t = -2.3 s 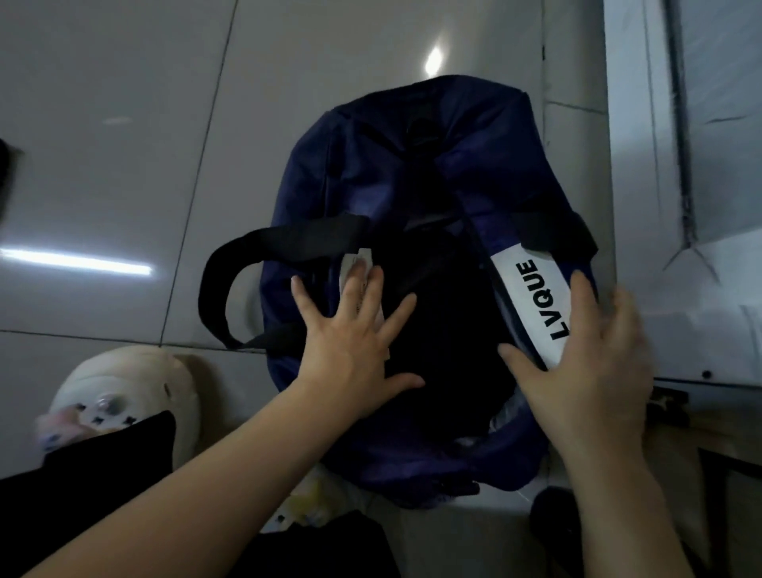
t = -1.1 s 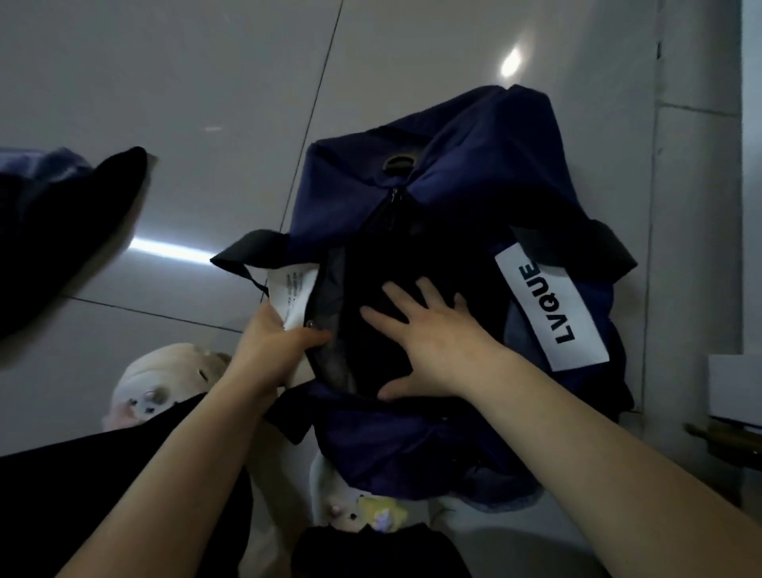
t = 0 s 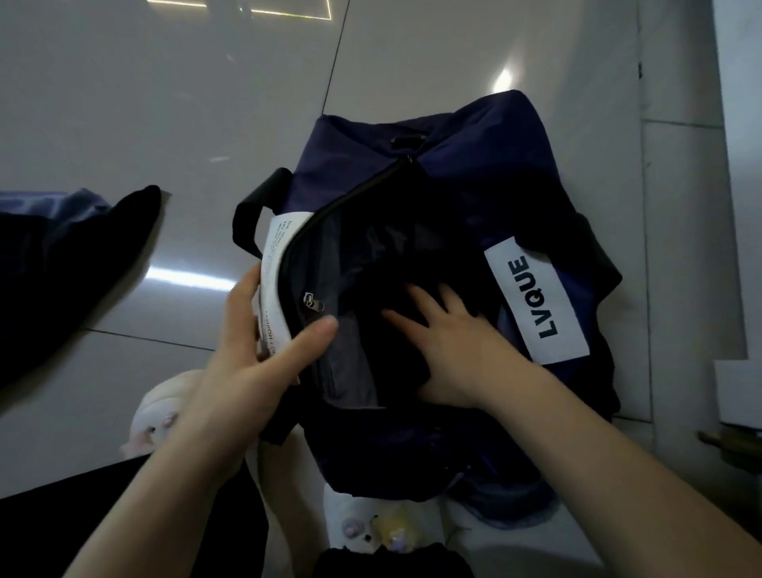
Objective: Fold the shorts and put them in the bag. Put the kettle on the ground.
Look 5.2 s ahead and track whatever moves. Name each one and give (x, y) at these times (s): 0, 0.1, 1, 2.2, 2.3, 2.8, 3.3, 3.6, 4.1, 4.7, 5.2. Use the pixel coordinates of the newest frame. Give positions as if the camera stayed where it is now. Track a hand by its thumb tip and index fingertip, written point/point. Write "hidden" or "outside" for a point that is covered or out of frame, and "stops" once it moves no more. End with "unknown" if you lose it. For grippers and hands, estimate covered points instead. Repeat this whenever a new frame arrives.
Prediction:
black T-shirt with chest logo: (62, 280) (62, 280) (62, 280) (62, 280) (62, 280) (62, 280) (62, 280) (62, 280) outside outside outside
left hand: (353, 334)/(289, 255) (348, 338)/(307, 271) (370, 356)/(353, 308) (117, 329)/(193, 300) outside unknown
right hand: (400, 396)/(381, 305) (415, 411)/(393, 315) (463, 338)/(454, 300) (387, 393)/(373, 308) (270, 485)/(227, 305) unknown

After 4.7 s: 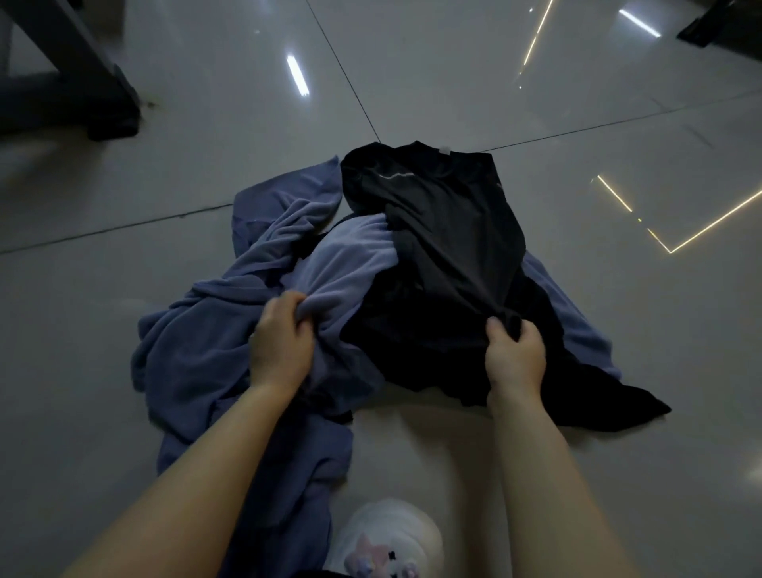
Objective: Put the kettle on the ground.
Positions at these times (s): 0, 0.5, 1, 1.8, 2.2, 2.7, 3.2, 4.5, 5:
black shorts: hidden (306, 315) (325, 310) (303, 306) (696, 529) hidden hidden (630, 438) (515, 483)
black T-shirt with chest logo: (458, 274) (449, 290) hidden hidden hidden hidden hidden hidden hidden
blue-purple garment: (256, 346) (190, 367) (186, 415) stops
left hand: (303, 311)/(304, 308) (174, 418)/(155, 381) (261, 417)/(249, 358) (189, 129)/(215, 106) unknown
right hand: (494, 313)/(497, 310) (522, 322)/(543, 319) (323, 387)/(328, 368) (358, 308)/(419, 186) unknown

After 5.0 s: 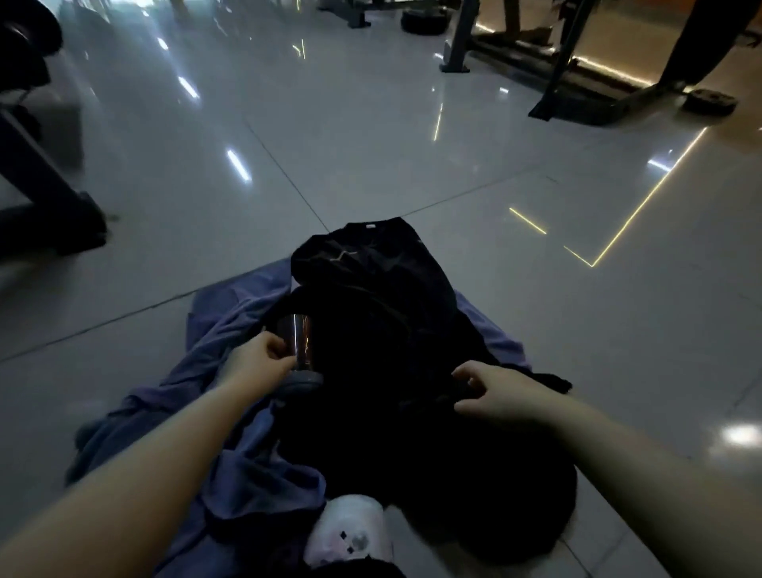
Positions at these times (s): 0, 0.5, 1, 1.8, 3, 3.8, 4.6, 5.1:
gray shaker bottle: (298, 348) (315, 344) (555, 313) hidden hidden hidden hidden hidden
left hand: (295, 359)/(285, 348) (338, 360)/(293, 349) (561, 277)/(519, 289) unknown
right hand: (452, 402)/(448, 369) (432, 442)/(432, 396) (552, 410)/(617, 312) unknown

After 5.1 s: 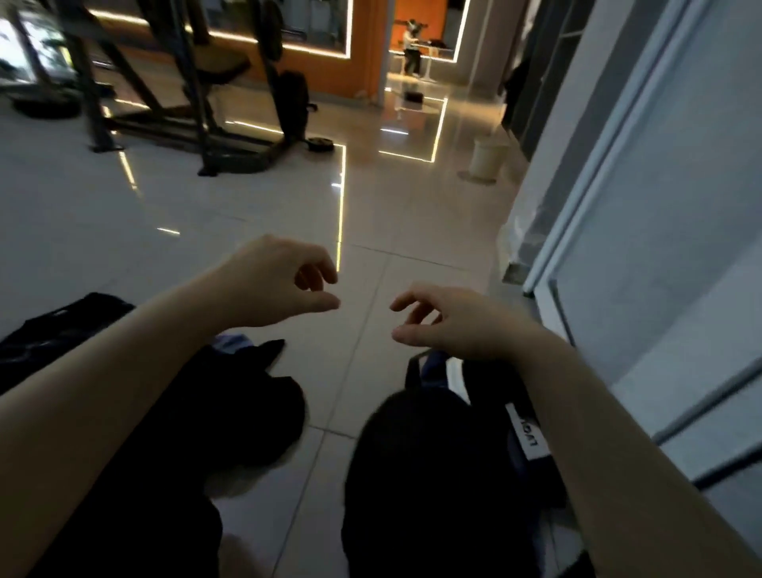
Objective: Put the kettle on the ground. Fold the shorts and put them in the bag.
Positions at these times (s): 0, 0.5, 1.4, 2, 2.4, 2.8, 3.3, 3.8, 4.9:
black shorts: (244, 417) (244, 417) (182, 369) (251, 276) (369, 264) (315, 249) (266, 284) (282, 263) (286, 275)
left hand: (338, 308)/(334, 286) (152, 387)/(147, 375) (199, 345)/(207, 343) (278, 209)/(269, 182) (341, 238)/(337, 210) (281, 182)/(286, 174) (298, 192)/(298, 187) (234, 203)/(240, 202) (249, 169)/(255, 160)
right hand: (386, 329)/(386, 308) (300, 370)/(298, 355) (259, 357)/(257, 346) (300, 144)/(288, 144) (366, 115)/(356, 111) (389, 165)/(390, 171) (307, 200)/(301, 195) (316, 161)/(309, 159) (297, 206)/(294, 195)

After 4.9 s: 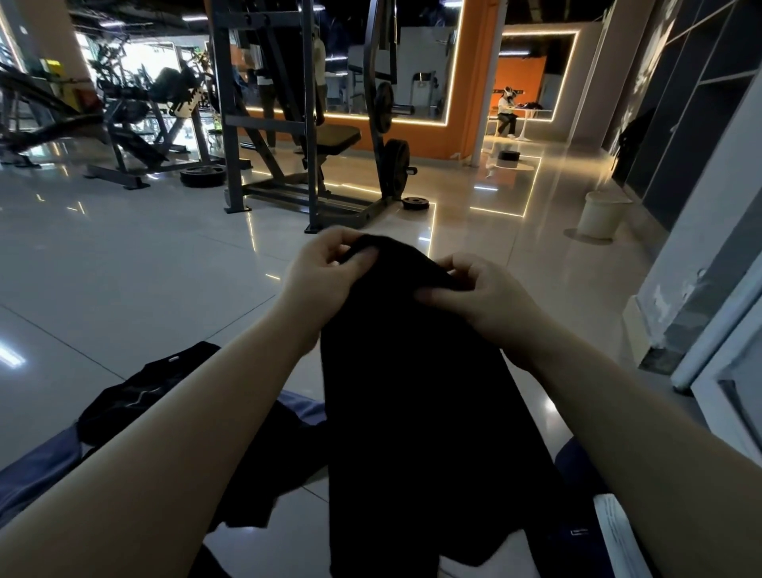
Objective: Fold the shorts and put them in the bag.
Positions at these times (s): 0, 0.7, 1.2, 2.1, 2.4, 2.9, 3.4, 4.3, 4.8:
black shorts: (417, 411) (407, 376) (381, 372) (447, 394) (390, 362) (377, 420) (376, 381) (338, 417) (323, 413)
left hand: (369, 250)/(378, 240) (308, 249)/(317, 234) (340, 242)/(339, 227) (356, 332)/(355, 329) (284, 250)/(288, 256) (393, 288)/(396, 260) (317, 243)/(317, 229) (341, 273)/(336, 259) (348, 307)/(349, 255)
right hand: (420, 294)/(416, 280) (489, 260)/(479, 274) (511, 287)/(515, 306) (501, 205)/(499, 189) (491, 265)/(478, 258) (393, 260)/(387, 275) (458, 322)/(445, 327) (381, 296)/(370, 292) (354, 264)/(343, 265)

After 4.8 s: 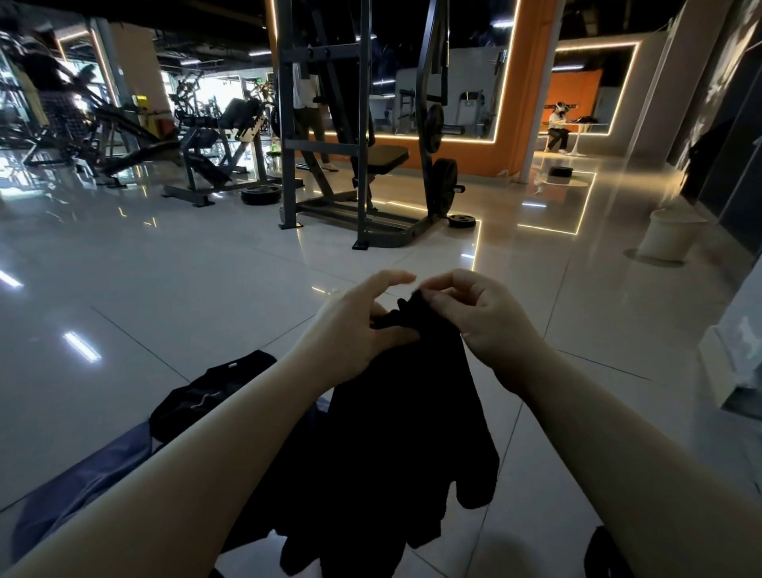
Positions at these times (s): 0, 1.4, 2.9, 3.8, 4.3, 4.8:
black shorts: (393, 435) (485, 432) (541, 444) (442, 425) (409, 400) (417, 429)
left hand: (418, 330)/(420, 280) (493, 309)/(483, 284) (554, 306)/(551, 297) (435, 294)/(438, 275) (378, 278)/(375, 264) (398, 310)/(405, 281)
right hand: (426, 289)/(416, 290) (521, 309)/(505, 303) (562, 319)/(550, 316) (450, 287)/(445, 283) (462, 303)/(455, 313) (428, 306)/(413, 306)

